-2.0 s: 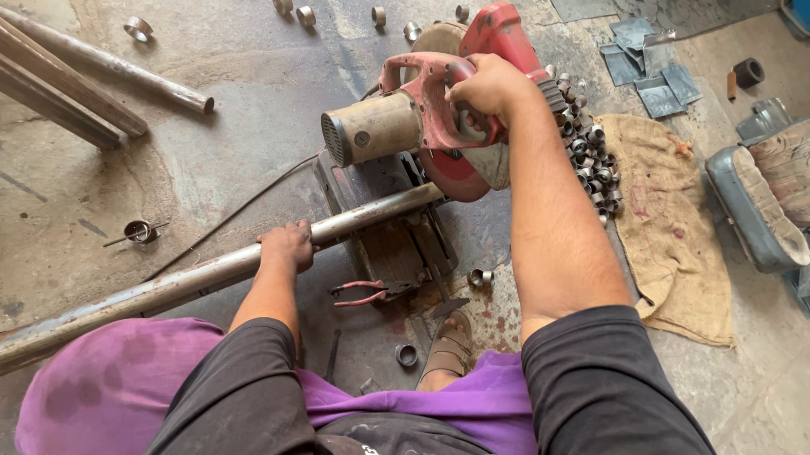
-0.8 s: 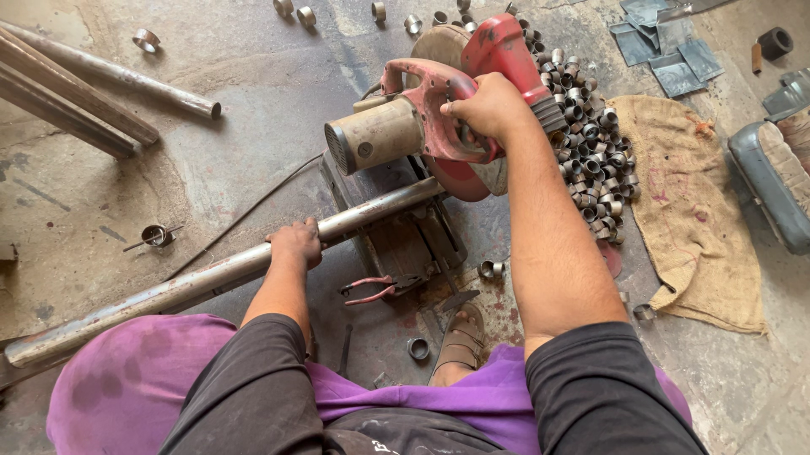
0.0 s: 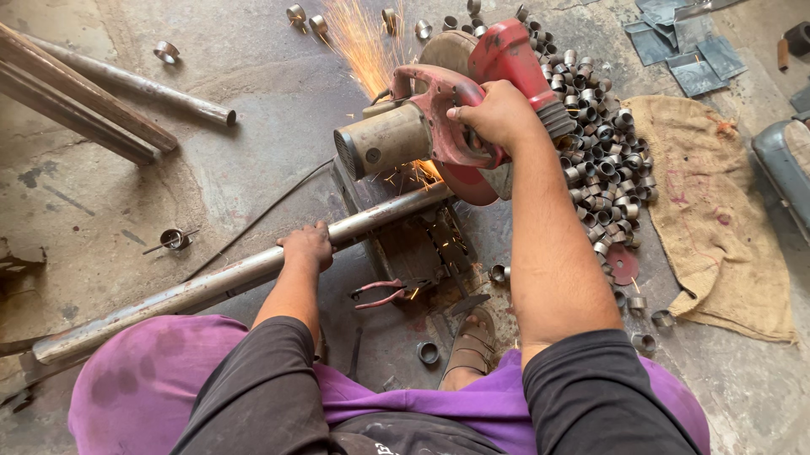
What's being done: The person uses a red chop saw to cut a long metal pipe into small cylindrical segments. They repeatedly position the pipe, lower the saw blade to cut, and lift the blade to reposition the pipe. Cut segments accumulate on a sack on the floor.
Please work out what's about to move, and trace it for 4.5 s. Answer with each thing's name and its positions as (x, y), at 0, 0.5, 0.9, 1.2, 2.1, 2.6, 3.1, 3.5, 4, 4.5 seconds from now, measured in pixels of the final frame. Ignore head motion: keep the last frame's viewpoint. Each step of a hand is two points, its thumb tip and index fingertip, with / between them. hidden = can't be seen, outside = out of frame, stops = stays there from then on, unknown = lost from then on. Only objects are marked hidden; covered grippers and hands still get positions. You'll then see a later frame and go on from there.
red chop saw: (444, 130) (445, 131) (446, 132) (446, 132) (449, 133) (452, 136) (453, 139) (453, 140) (455, 145) (457, 148)
right hand: (452, 117)/(463, 118) (453, 119)/(463, 116) (454, 119)/(465, 115) (456, 119)/(465, 116) (457, 125)/(470, 121) (460, 130)/(471, 127) (461, 137)/(474, 133) (462, 142)/(475, 137) (464, 148)/(478, 140) (465, 157)/(478, 147)

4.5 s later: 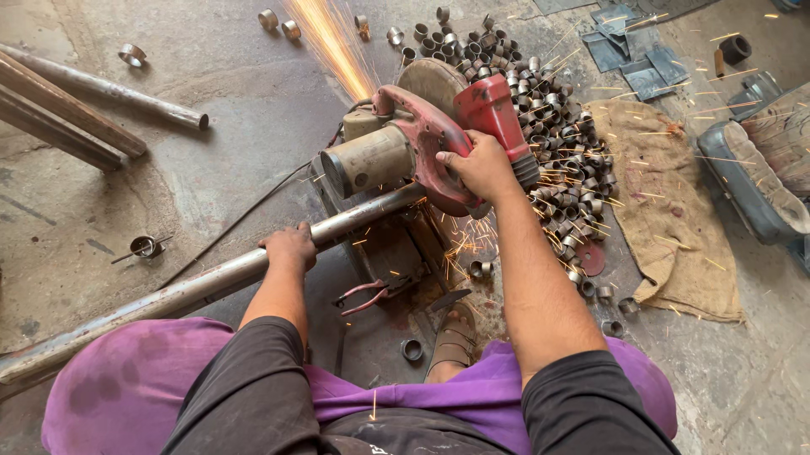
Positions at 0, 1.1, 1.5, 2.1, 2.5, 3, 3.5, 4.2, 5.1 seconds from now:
red chop saw: (432, 150) (436, 154) (435, 153) (439, 155) (434, 148) (416, 102) (412, 100) (399, 96) (401, 96)
red-handled pliers: (377, 292) (377, 292) (377, 292) (377, 292) (377, 292) (377, 292) (377, 292) (352, 308) (346, 325)
left hand: (304, 245)/(301, 227) (305, 248)/(305, 220) (305, 249)/(306, 218) (313, 247)/(308, 218) (303, 255)/(299, 226) (278, 257)/(277, 237) (358, 285)/(359, 268) (341, 311)/(338, 307) (345, 331)/(332, 327)
right hand: (440, 158)/(452, 149) (443, 170)/(455, 153) (445, 171)/(456, 153) (449, 175)/(458, 161) (444, 159)/(450, 148) (416, 69)/(435, 67) (404, 60)/(428, 61) (390, 55)/(406, 52) (392, 41)/(402, 48)

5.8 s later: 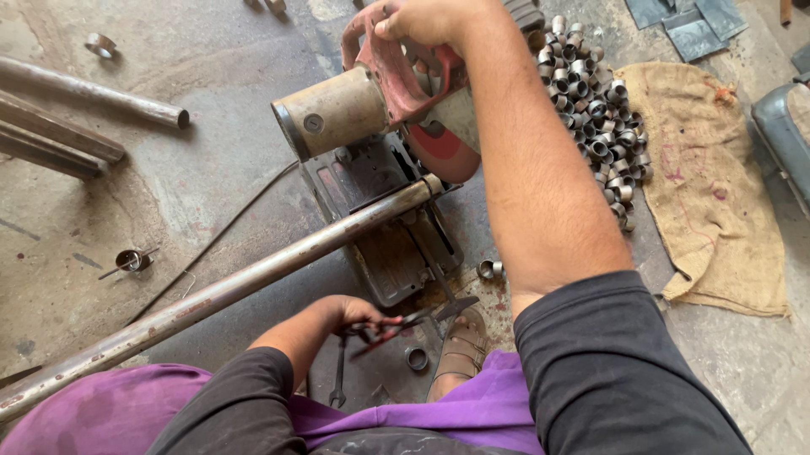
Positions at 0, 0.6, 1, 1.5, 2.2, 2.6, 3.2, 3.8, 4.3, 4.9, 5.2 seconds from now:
red chop saw: (404, 91) (406, 92) (407, 93) (405, 92) (403, 90) (405, 92) (411, 98) (406, 99) (406, 104) (410, 120) (411, 124)
long metal pipe: (213, 297) (213, 297) (213, 297) (213, 297) (213, 297) (213, 297) (213, 297) (226, 281) (226, 278) (218, 282) (218, 284)
red-handled pliers: (383, 330) (435, 234) (436, 227) (407, 255) (380, 274) (379, 279) (377, 273) stops
short metal pipe ring: (433, 183) (433, 183) (414, 159) hidden hidden (289, 106) stops
left hand: (379, 330)/(377, 338) (452, 228)/(451, 238) (449, 236)/(448, 244) (400, 272)/(398, 259) (361, 282)/(370, 272) (364, 296)/(367, 277) (356, 260)/(355, 242) (300, 257)/(296, 234) (309, 255)/(296, 237) stops
right hand: (382, 27)/(392, 28) (386, 39)/(407, 30) (392, 46)/(410, 35) (389, 44)/(414, 32) (390, 36)/(407, 35) (392, 38)/(410, 41) (398, 47)/(408, 43) (393, 52)/(415, 52) (404, 70)/(421, 68) (413, 99)/(425, 101) (417, 107)/(428, 105)

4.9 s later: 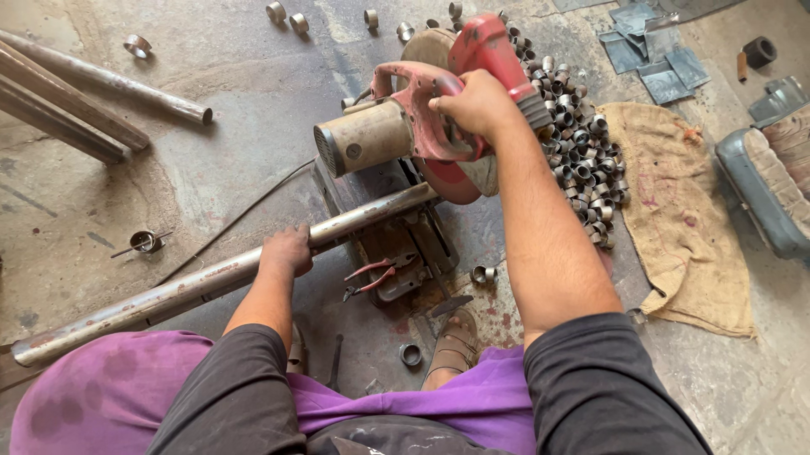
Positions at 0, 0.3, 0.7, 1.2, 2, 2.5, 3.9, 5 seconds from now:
red chop saw: (428, 126) (429, 130) (429, 130) (430, 130) (432, 131) (434, 133) (439, 140) (442, 150)
right hand: (433, 107)/(443, 110) (436, 115)/(446, 114) (437, 116)/(449, 116) (438, 115)/(451, 114) (439, 118)/(452, 116) (440, 121)/(454, 119) (445, 143)/(460, 136) (450, 161)/(463, 145)

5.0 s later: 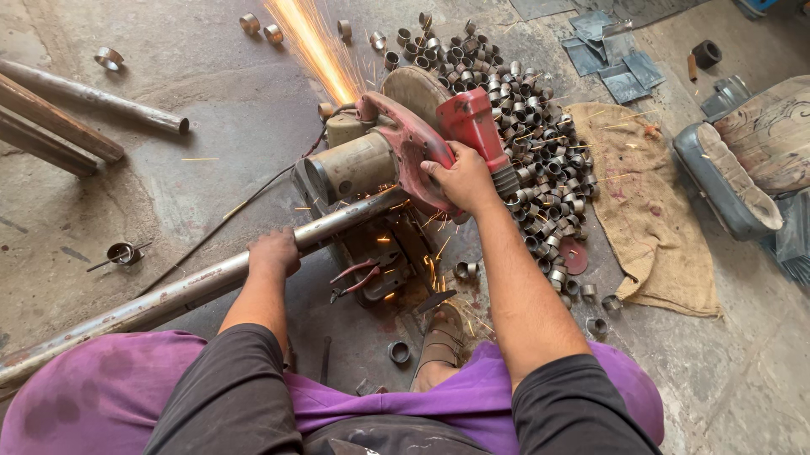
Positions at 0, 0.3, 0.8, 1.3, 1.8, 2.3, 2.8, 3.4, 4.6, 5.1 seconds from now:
red chop saw: (415, 155) (417, 157) (417, 157) (420, 160) (411, 134) (399, 109) (398, 113) stops
long metal pipe: (201, 282) (200, 283) (201, 284) (202, 285) (212, 284) (207, 283) (211, 288) (221, 282) stops
short metal pipe ring: hidden hidden hidden hidden hidden (409, 184) (409, 184) (380, 150) hidden hidden
left hand: (299, 255)/(286, 236) (299, 255)/(286, 236) (300, 253)/(287, 234) (295, 252)/(289, 233) (291, 257)/(290, 237) (294, 259)/(289, 240) (296, 266)/(291, 248) (305, 258)/(303, 237) (293, 257)/(278, 243) (294, 257)/(281, 242)
right hand: (423, 165)/(435, 150) (425, 168)/(436, 153) (426, 172)/(438, 155) (432, 177)/(441, 161) (422, 125)/(428, 119) (396, 73)/(415, 77) (393, 74)/(410, 79) (394, 74)/(409, 77) (393, 78)/(408, 81) (398, 84)/(410, 86)

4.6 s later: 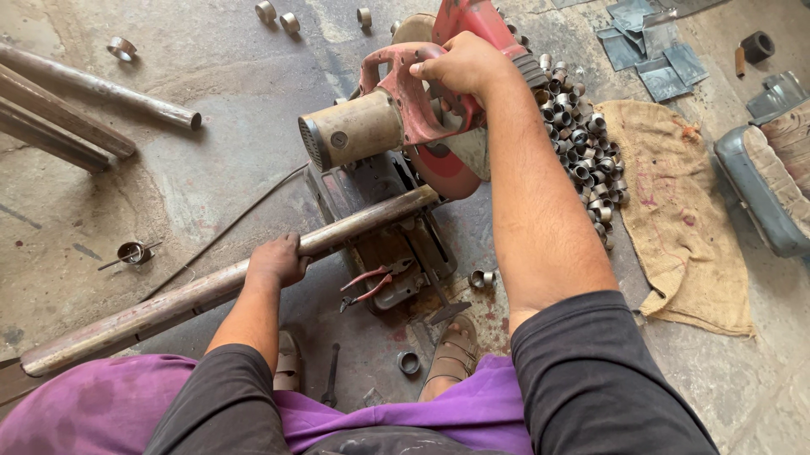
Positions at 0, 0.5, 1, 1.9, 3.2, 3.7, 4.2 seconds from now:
red chop saw: (419, 114) (418, 115) (423, 131) (426, 138) (427, 139) (429, 141) (430, 145)
right hand: (415, 75)/(432, 77) (420, 81)/(434, 83) (427, 107)/(439, 112) (429, 119)/(444, 123) (432, 123)/(447, 128) (434, 128)/(447, 131) (436, 136)/(451, 138)

